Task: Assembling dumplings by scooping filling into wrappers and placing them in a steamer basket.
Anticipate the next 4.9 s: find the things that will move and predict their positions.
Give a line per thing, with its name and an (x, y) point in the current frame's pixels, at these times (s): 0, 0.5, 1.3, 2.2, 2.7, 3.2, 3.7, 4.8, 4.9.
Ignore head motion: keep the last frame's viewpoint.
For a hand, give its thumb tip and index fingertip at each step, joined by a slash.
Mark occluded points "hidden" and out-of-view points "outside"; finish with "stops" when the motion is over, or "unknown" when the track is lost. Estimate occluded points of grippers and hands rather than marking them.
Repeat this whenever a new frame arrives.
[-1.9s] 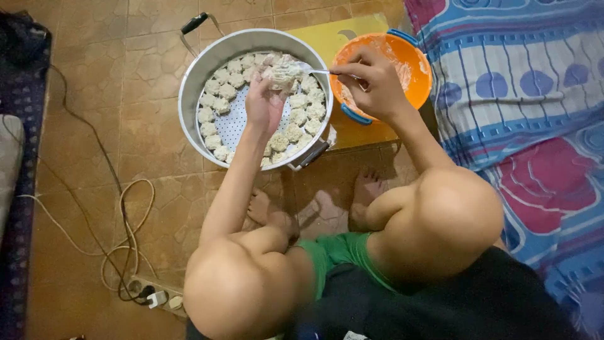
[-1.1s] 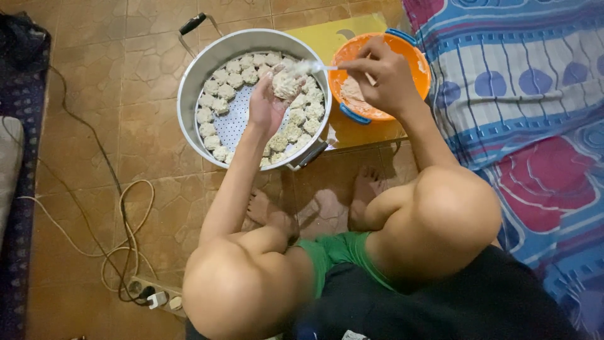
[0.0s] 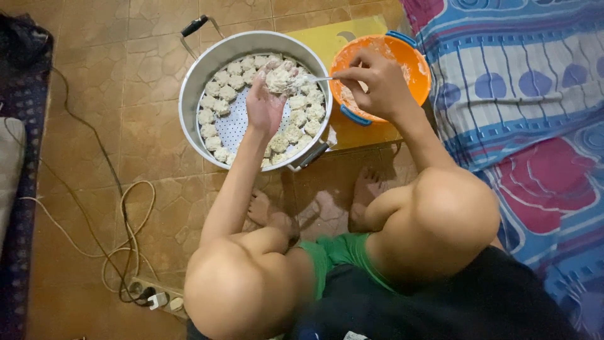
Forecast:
metal fork: (327, 79) (331, 64) (315, 71) (324, 60) (318, 70) (319, 72) (309, 82) stops
white dumpling: (278, 80) (270, 75) (264, 71) (272, 75) (279, 82) (281, 83) (273, 72) (266, 75) (268, 74)
left hand: (262, 76)/(277, 61) (248, 82)/(255, 52) (240, 80)/(246, 50) (252, 76)/(254, 46) (255, 75)/(264, 51) (255, 75)/(279, 59) (244, 77)/(269, 58) (245, 79)/(247, 50) (245, 79)/(247, 50)
right hand: (345, 78)/(335, 78) (355, 69)/(344, 65) (339, 77)/(326, 72) (344, 66)/(336, 64) (345, 76)/(333, 74) (344, 77)/(331, 76) (331, 86)/(321, 84) (326, 87)/(316, 85) (326, 85)/(315, 82)

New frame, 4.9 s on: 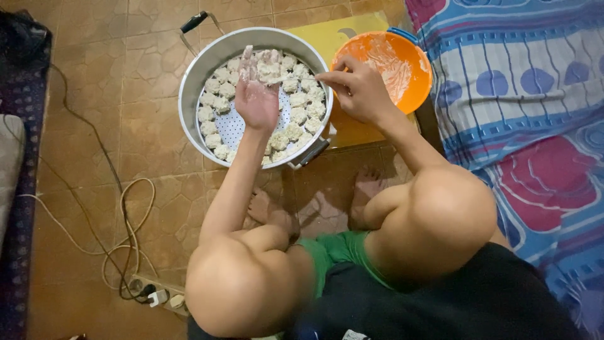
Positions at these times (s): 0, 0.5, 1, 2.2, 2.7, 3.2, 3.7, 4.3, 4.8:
metal fork: (310, 79) (309, 74) (305, 79) (308, 78) (310, 81) (311, 79) (310, 79) (320, 67) (314, 74)
left hand: (247, 77)/(249, 47) (247, 75)/(243, 59) (253, 73)/(262, 50) (253, 76)/(263, 57) (248, 70)/(256, 50) (257, 75)/(247, 49) (246, 70)/(251, 50) (251, 71)/(252, 49) (252, 71)/(258, 52)
right hand: (328, 82)/(317, 79) (335, 80)/(322, 77) (329, 84)/(317, 82) (338, 81)/(324, 78) (336, 81)/(321, 80) (334, 80)/(321, 78) (336, 80)/(322, 78) (342, 70)/(334, 68) (336, 79)/(326, 76)

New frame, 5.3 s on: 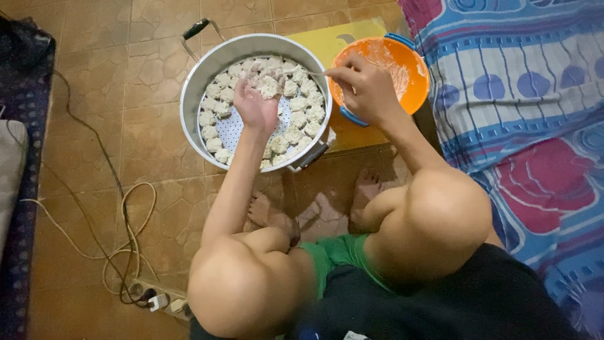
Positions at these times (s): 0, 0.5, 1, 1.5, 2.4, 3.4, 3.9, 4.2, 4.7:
metal fork: (314, 74) (309, 82) (318, 75) (378, 71) (371, 85) (320, 79) (320, 85) (327, 75) (324, 71)
white dumpling: (267, 87) (269, 82) (262, 81) (268, 84) (276, 91) (280, 87) stops
left hand: (244, 78)/(259, 61) (241, 78)/(251, 56) (241, 80)/(250, 56) (245, 76)/(260, 61) (256, 78)/(274, 65) (257, 77)/(273, 65) (275, 88)/(269, 63) stops
right hand: (340, 80)/(327, 76) (336, 85)/(322, 83) (341, 80)/(329, 77) (396, 71)/(398, 67) (384, 89)/(385, 86) (337, 82)/(332, 81) (334, 89)/(328, 85) (346, 79)/(339, 74) (345, 73)/(339, 71)

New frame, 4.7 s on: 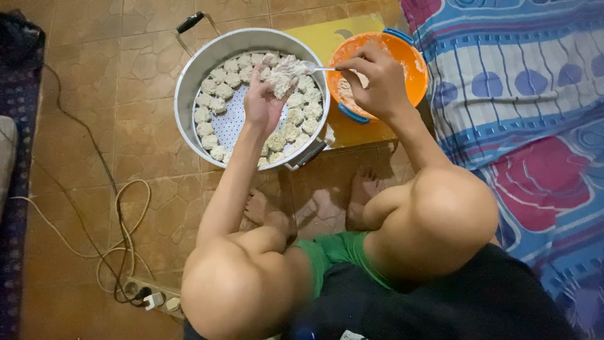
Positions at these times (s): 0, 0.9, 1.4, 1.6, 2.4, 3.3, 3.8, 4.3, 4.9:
metal fork: (324, 69) (320, 71) (319, 80) (327, 68) (324, 78) (318, 75) (319, 74) (314, 74) (318, 77)
white dumpling: (280, 81) (281, 81) (284, 87) (282, 89) (283, 89) (274, 74) (267, 74) (271, 77) (264, 81)
left hand: (272, 86)/(266, 57) (263, 79)/(268, 56) (262, 73)/(279, 60) (262, 72)/(284, 61) (264, 73)/(282, 61) (245, 74)/(255, 49) (254, 79)/(240, 54) (259, 77)/(256, 53) (238, 72)/(254, 53)
right hand: (345, 71)/(339, 69) (342, 74)/(332, 71) (340, 79)/(330, 80) (348, 69)/(342, 68) (348, 76)/(338, 76) (335, 78)/(326, 76) (340, 78)/(330, 76) (338, 78)/(327, 76) (340, 80)/(332, 79)

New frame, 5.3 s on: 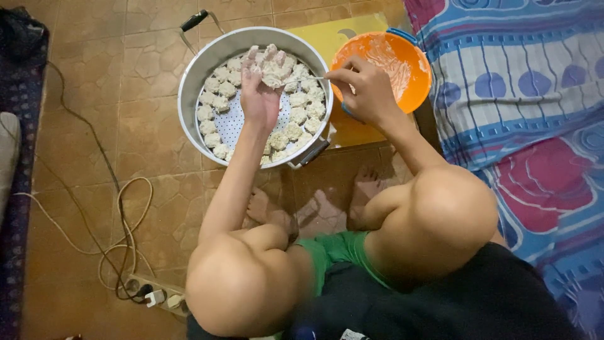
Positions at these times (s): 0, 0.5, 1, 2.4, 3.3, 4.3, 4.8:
metal fork: (315, 77) (319, 73) (318, 75) (320, 79) (378, 83) (375, 81) (322, 74)
white dumpling: (272, 75) (272, 73) (272, 77) (268, 77) (277, 81) stops
left hand: (263, 73)/(253, 48) (247, 71)/(263, 48) (258, 76)/(272, 60) (244, 75)/(253, 48) (256, 72)/(269, 59) (260, 72)/(274, 57) (260, 71)/(277, 55)
right hand: (336, 80)/(324, 79) (340, 76)/(332, 74) (340, 79)/(330, 76) (342, 83)/(334, 80) (392, 88)/(393, 88) (391, 82)/(389, 81) (345, 78)/(335, 76)

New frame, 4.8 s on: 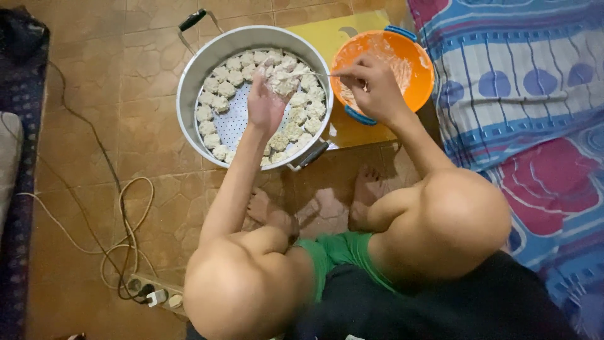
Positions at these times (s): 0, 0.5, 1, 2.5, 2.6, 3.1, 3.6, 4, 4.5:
metal fork: (322, 75) (320, 84) (316, 79) (322, 70) (318, 75) (318, 74) (326, 63) (325, 64) (324, 76)
white dumpling: (281, 83) (288, 81) (285, 78) (283, 75) (283, 77) (284, 77) (283, 78) (281, 77) (274, 73)
left hand: (259, 72)/(276, 56) (278, 79)/(258, 63) (273, 81)/(260, 55) (274, 84)/(256, 53) (274, 86)/(254, 53) (277, 90)/(256, 53) (269, 81)/(258, 52) (263, 75)/(261, 50) (250, 75)/(247, 45)
right hand: (344, 79)/(334, 76) (335, 88)/(330, 84) (338, 84)/(329, 80) (342, 74)/(333, 71) (337, 80)/(327, 75) (342, 77)/(328, 75) (352, 65)/(338, 63) (351, 66)/(338, 65) (347, 78)/(337, 77)

